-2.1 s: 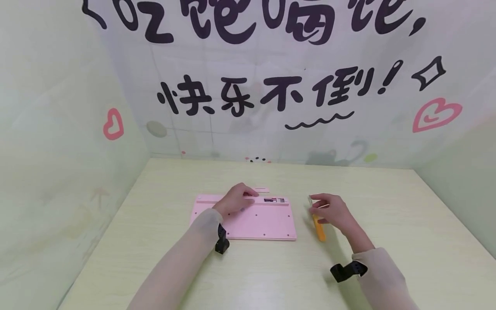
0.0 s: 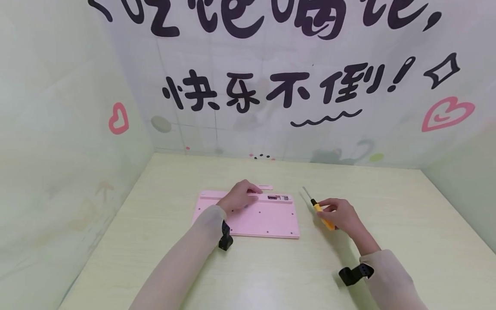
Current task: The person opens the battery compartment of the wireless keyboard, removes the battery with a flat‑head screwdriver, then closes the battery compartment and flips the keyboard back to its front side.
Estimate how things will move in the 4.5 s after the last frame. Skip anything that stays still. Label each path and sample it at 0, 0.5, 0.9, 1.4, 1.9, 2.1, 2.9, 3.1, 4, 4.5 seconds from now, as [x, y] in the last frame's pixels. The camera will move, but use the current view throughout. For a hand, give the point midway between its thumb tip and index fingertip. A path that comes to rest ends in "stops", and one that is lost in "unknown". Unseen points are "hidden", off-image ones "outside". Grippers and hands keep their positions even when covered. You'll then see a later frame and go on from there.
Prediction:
yellow-handled flat-head screwdriver: [319, 208] [314, 202] [309, 199] [305, 195] [303, 194] [304, 194] [303, 195] [303, 195] [301, 191] [295, 188]
right hand: [320, 212] [317, 204] [311, 202] [308, 197] [308, 195] [309, 194] [309, 194] [309, 195] [307, 191] [301, 188]

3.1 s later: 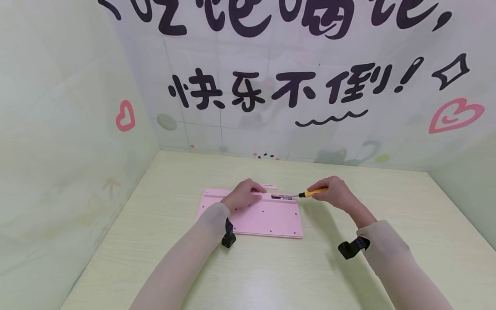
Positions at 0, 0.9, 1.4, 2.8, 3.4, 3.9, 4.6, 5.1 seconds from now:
yellow-handled flat-head screwdriver: [308, 195] [306, 191] [300, 187] [306, 191] [298, 186] [309, 196] [309, 206] [313, 208]
left hand: [264, 196] [264, 196] [264, 196] [264, 196] [264, 196] [264, 196] [267, 196] [281, 200]
right hand: [313, 195] [312, 191] [305, 188] [310, 190] [303, 185] [313, 196] [313, 210] [315, 213]

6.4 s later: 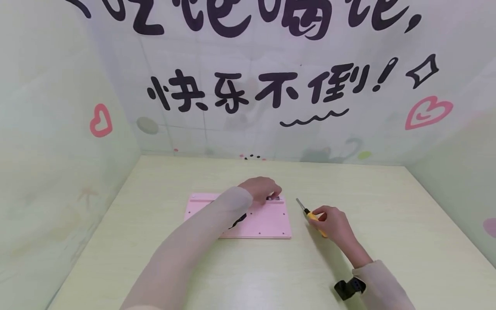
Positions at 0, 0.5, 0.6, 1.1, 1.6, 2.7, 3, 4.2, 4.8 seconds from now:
small black and silver battery: [270, 198] [271, 198] [271, 198] [271, 199] hidden [271, 199] [268, 197] [264, 189] [245, 186]
left hand: [268, 200] [269, 201] [269, 201] [268, 202] [269, 202] [269, 200] [271, 200] [272, 194] [250, 190]
right hand: [314, 221] [312, 223] [312, 223] [311, 223] [311, 220] [285, 222] stops

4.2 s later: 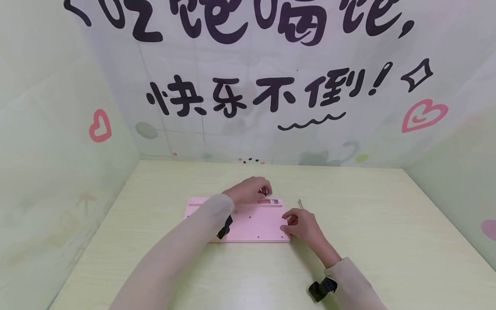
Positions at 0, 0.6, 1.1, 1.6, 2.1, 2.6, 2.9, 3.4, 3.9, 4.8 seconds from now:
small black and silver battery: [263, 192] [243, 189] [234, 191] stops
left hand: [270, 197] [249, 193] [237, 193] [236, 194] [237, 194] [236, 192] [236, 190] [235, 198] [233, 202] [231, 201]

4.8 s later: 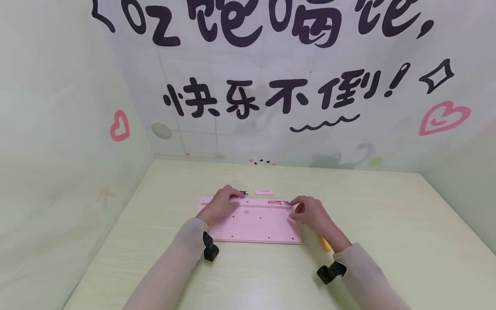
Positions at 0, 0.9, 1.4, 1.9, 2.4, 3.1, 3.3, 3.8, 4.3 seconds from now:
right hand: [291, 212] [271, 187] [264, 187] [263, 190] [264, 192] [263, 193] [263, 193] [265, 191] [268, 193]

